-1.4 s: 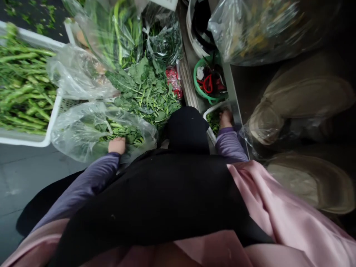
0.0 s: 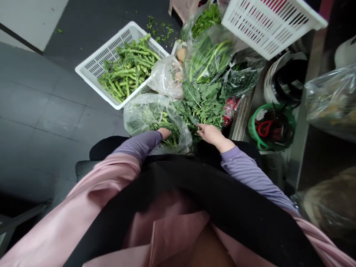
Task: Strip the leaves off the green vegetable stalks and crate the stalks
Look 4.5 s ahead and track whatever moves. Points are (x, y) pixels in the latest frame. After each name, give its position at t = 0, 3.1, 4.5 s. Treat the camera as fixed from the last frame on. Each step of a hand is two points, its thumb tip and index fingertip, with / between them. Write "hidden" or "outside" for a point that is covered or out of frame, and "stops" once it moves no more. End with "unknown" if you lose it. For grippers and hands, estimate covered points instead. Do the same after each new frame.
green broccolini stalk with large floret head: hidden (200, 72) (208, 96)
left hand: (168, 136)/(170, 135) (182, 107)/(186, 127) (192, 124)/(190, 132)

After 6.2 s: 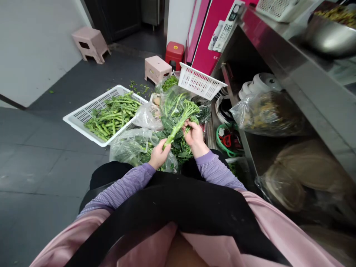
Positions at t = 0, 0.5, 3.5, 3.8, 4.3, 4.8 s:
leafy green broccolini stalk: hidden hidden hidden (153, 146) (172, 127) (169, 125)
left hand: (171, 146)/(170, 142) (169, 144)/(167, 138) (144, 159)/(145, 158) (141, 156)/(142, 152) (169, 146)/(166, 142) (174, 144)/(172, 146)
right hand: (185, 123)/(189, 120) (190, 118)/(193, 119) (177, 143)/(174, 141) (174, 154)/(174, 153) (175, 121)/(176, 126) (173, 124)/(176, 126)

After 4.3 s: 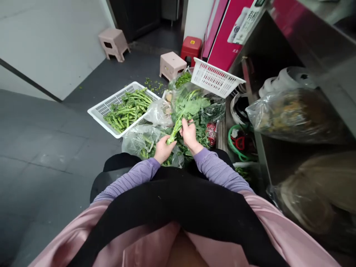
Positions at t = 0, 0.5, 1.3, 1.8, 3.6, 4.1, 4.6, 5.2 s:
leafy green broccolini stalk: (179, 123) (177, 121) (179, 120) (169, 119) (177, 130) (172, 129) (175, 125) (176, 130)
left hand: (175, 142)/(172, 138) (179, 140)/(178, 142) (185, 131)/(182, 133) (177, 126)/(175, 129) (175, 130)/(177, 135) (171, 127)/(175, 135) (175, 131)/(174, 136) (175, 133)/(177, 138)
right hand: (182, 118)/(183, 123) (180, 120)/(183, 122) (183, 129)/(186, 132) (185, 130)/(190, 128) unknown

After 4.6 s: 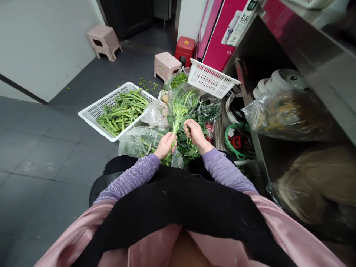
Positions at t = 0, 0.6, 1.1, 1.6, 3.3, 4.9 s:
leafy green broccolini stalk: (176, 128) (177, 133) (176, 134) (182, 131) hidden hidden
left hand: (176, 134)/(175, 138) (177, 136)/(178, 141) (177, 136)/(178, 141) (180, 144)/(178, 148) unknown

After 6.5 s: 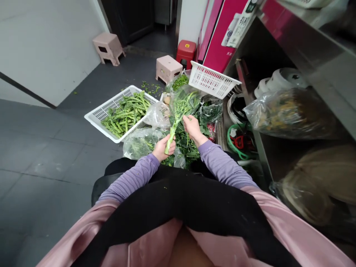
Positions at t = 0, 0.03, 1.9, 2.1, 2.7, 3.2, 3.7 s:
leafy green broccolini stalk: (175, 128) (175, 128) (174, 128) (173, 128) (169, 129) (184, 122) (185, 124)
right hand: (181, 116)/(182, 121) (180, 117)/(181, 122) (186, 117)/(190, 121) (169, 141)/(175, 141) (172, 144)/(178, 143) (190, 131)/(192, 134) (188, 124)/(190, 124)

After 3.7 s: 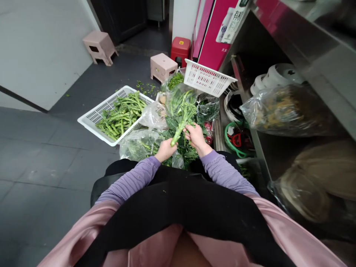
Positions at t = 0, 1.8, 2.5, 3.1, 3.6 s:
leafy green broccolini stalk: (181, 126) (181, 127) (181, 129) (164, 124) (172, 124)
left hand: (176, 147)/(177, 145) (177, 146)/(175, 148) (169, 144)/(168, 139) (173, 137)/(170, 140) (177, 141)/(176, 141)
right hand: (183, 126)/(186, 126) (182, 130)/(185, 127) (188, 118)/(192, 121) (190, 125)/(191, 128) (177, 136)/(176, 137)

